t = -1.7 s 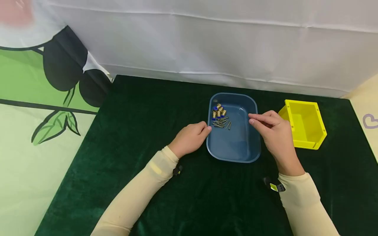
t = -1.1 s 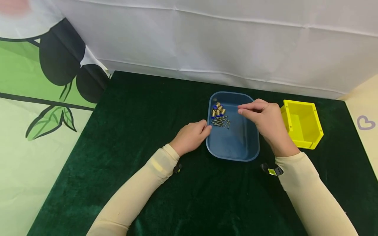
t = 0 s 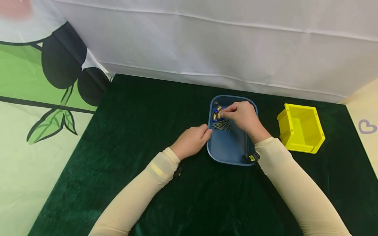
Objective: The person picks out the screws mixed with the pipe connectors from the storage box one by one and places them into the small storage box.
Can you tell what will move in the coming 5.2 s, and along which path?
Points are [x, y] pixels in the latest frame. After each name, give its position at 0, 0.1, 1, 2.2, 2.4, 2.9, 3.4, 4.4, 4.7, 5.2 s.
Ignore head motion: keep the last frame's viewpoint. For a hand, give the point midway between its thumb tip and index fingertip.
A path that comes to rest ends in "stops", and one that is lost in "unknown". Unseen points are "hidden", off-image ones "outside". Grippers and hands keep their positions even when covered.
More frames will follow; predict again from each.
thin metal screw: hidden hidden hidden [226, 114] [231, 108] [249, 107] [272, 107] [302, 120] [303, 122] hidden
right hand: [217, 114] [217, 116] [215, 121] [224, 113] [230, 110] [248, 110] [269, 111] [300, 122] stops

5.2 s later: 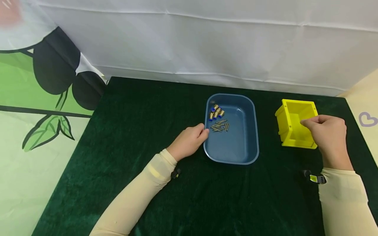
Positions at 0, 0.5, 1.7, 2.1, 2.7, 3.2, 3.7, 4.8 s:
right hand: [298, 120] [285, 118] [233, 113] [226, 109] [225, 103] [216, 105] [215, 118] [215, 122]

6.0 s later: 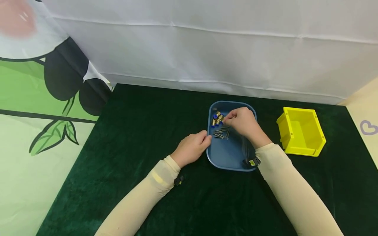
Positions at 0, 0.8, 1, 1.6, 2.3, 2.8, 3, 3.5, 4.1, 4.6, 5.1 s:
thin metal screw: [222, 121] [237, 115] [248, 112] [265, 110] [282, 110] [293, 117] [294, 117] [278, 128] stops
right hand: [219, 121] [233, 116] [242, 114] [262, 115] [278, 120] [286, 123] [287, 123] [282, 119] [285, 122] [275, 132] [272, 140]

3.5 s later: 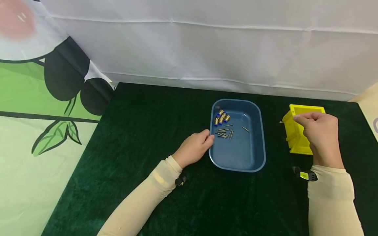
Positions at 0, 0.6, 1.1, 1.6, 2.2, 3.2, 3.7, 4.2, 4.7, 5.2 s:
thin metal screw: [282, 121] [282, 121] [282, 121] [282, 121] [278, 142] [278, 141] [278, 140] [327, 119] [317, 123] hidden
right hand: [289, 117] [292, 120] [280, 131] [278, 140] [274, 144] [273, 141] [274, 141] [318, 127] [314, 134] [315, 129]

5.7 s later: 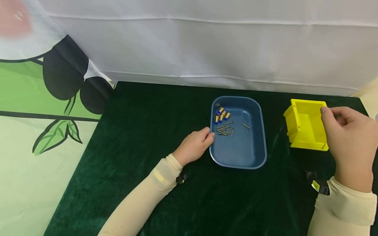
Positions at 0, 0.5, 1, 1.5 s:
right hand: [323, 110] [296, 121] [252, 113] unknown

